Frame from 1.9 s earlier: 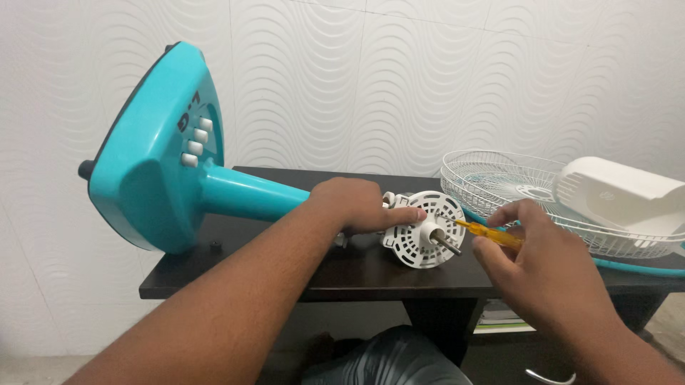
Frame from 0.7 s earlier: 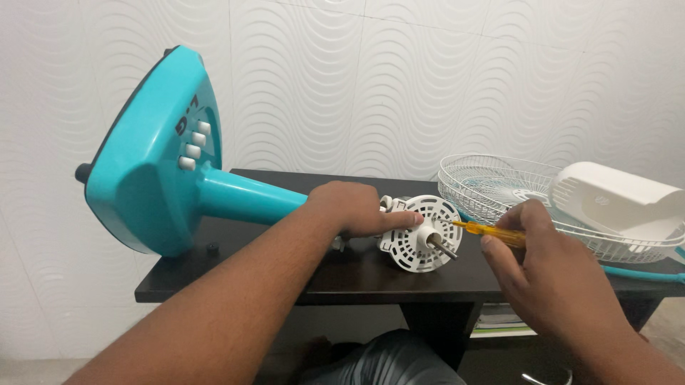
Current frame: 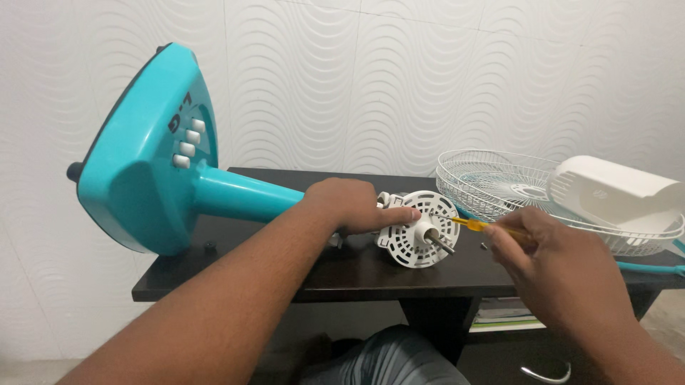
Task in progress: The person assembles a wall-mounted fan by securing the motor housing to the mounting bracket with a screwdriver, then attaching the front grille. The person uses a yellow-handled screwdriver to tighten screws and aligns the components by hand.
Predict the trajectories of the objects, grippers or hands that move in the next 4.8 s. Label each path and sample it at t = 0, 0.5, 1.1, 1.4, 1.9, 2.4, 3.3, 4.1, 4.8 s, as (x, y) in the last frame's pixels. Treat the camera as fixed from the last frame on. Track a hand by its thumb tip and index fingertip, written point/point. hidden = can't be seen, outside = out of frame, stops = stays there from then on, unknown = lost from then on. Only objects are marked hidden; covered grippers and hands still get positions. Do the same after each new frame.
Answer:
yellow-handled screwdriver: (478, 226) (479, 225) (473, 225) (474, 225) (471, 225) (472, 224) (472, 222) (468, 224) (465, 222)
right hand: (489, 241)/(507, 240) (489, 237)/(517, 224) (490, 238)/(511, 247) (488, 236)/(508, 226) (478, 234)/(500, 240) (486, 225)/(503, 247) (464, 225)/(495, 218) (485, 223)/(506, 238) (474, 221)/(478, 237)

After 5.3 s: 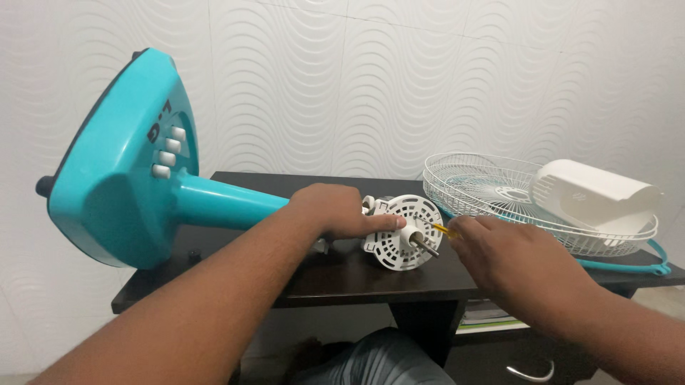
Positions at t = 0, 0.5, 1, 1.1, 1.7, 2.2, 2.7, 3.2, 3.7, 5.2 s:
yellow-handled screwdriver: (444, 230) (440, 226) (438, 225) (437, 223) (437, 225) (430, 224) (429, 220) (433, 222) (528, 224) (487, 229)
left hand: (403, 228)/(349, 225) (401, 228)/(345, 225) (401, 226)/(344, 227) (401, 226)/(343, 228) (401, 225)/(344, 225) (401, 233)/(344, 229) (387, 264)/(339, 229) (382, 265)/(344, 231) (385, 254)/(335, 230) (393, 229)/(347, 210)
right hand: (450, 248)/(454, 227) (454, 228)/(434, 239) (440, 246)/(445, 229) (437, 236)/(450, 242) (448, 221)/(428, 230) (444, 244)/(448, 245) (440, 221)/(425, 231) (445, 219)/(424, 222) (506, 219)/(506, 236) (475, 245)/(487, 247)

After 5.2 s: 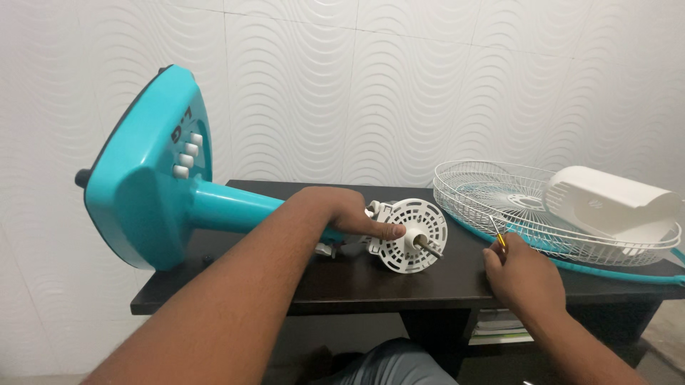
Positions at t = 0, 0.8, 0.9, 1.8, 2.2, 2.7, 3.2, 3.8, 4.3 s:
yellow-handled screwdriver: (500, 240) (502, 242) (503, 242) (519, 243) (458, 223) (441, 223) stops
left hand: (406, 238)/(360, 219) (389, 233)/(366, 226) (391, 229)/(367, 224) (395, 215)/(372, 219) (395, 213)/(369, 219) stops
right hand: (488, 255)/(500, 258) (487, 255)/(498, 260) (486, 255)/(498, 260) (480, 249)/(487, 250) (421, 238)/(428, 231) (406, 239)/(414, 237) stops

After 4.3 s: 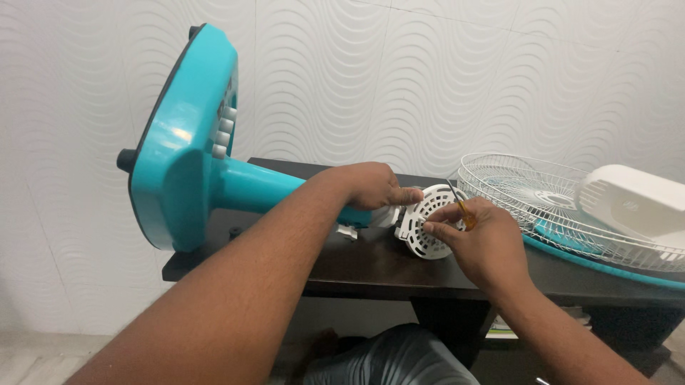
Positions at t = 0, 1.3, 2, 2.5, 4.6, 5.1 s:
yellow-handled screwdriver: (466, 214) (461, 214) (452, 199) (453, 181) (482, 242) (478, 242)
right hand: (426, 227)/(435, 226) (424, 227)/(438, 228) (423, 230)/(450, 208) (427, 229)/(445, 190) (453, 227)/(449, 222) (450, 228)/(447, 222)

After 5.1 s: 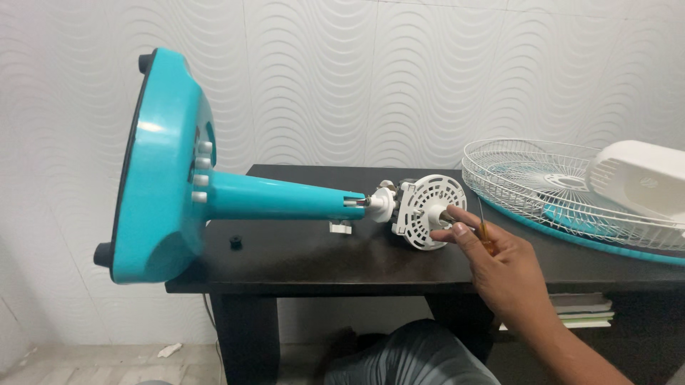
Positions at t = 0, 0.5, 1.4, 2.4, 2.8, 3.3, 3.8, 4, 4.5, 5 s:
teal fan body with white motor housing: (224, 196) (226, 192) (213, 190) (211, 206) (210, 206) (214, 218) (210, 216) (214, 215) (213, 217) (216, 220)
yellow-handled screwdriver: (485, 235) (488, 236) (514, 202) (468, 209) (469, 217) (472, 222) (477, 229) (481, 229) (477, 229) (470, 222)
right hand: (454, 223)/(452, 216) (456, 224)/(451, 215) (504, 227)/(519, 203) (461, 222)/(471, 206) (459, 223)/(471, 213) (459, 222)/(473, 221) (469, 233)/(477, 234) (470, 230)/(481, 232) (469, 233)/(479, 232) (478, 225)/(495, 233)

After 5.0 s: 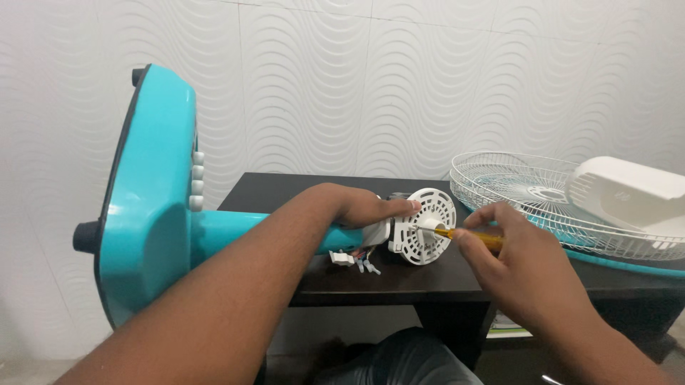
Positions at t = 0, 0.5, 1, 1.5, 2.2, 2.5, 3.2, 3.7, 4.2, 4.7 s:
teal fan body with white motor housing: (204, 233) (201, 230) (198, 232) (200, 234) (196, 232) stops
right hand: (464, 237)/(480, 245) (473, 233)/(490, 249) (466, 247)/(479, 263) (476, 237)/(492, 263) (475, 236)/(490, 247) (473, 242)/(486, 252) (477, 249)/(484, 248) (469, 249)/(482, 239) (465, 242)/(485, 230) (464, 245)/(477, 232)

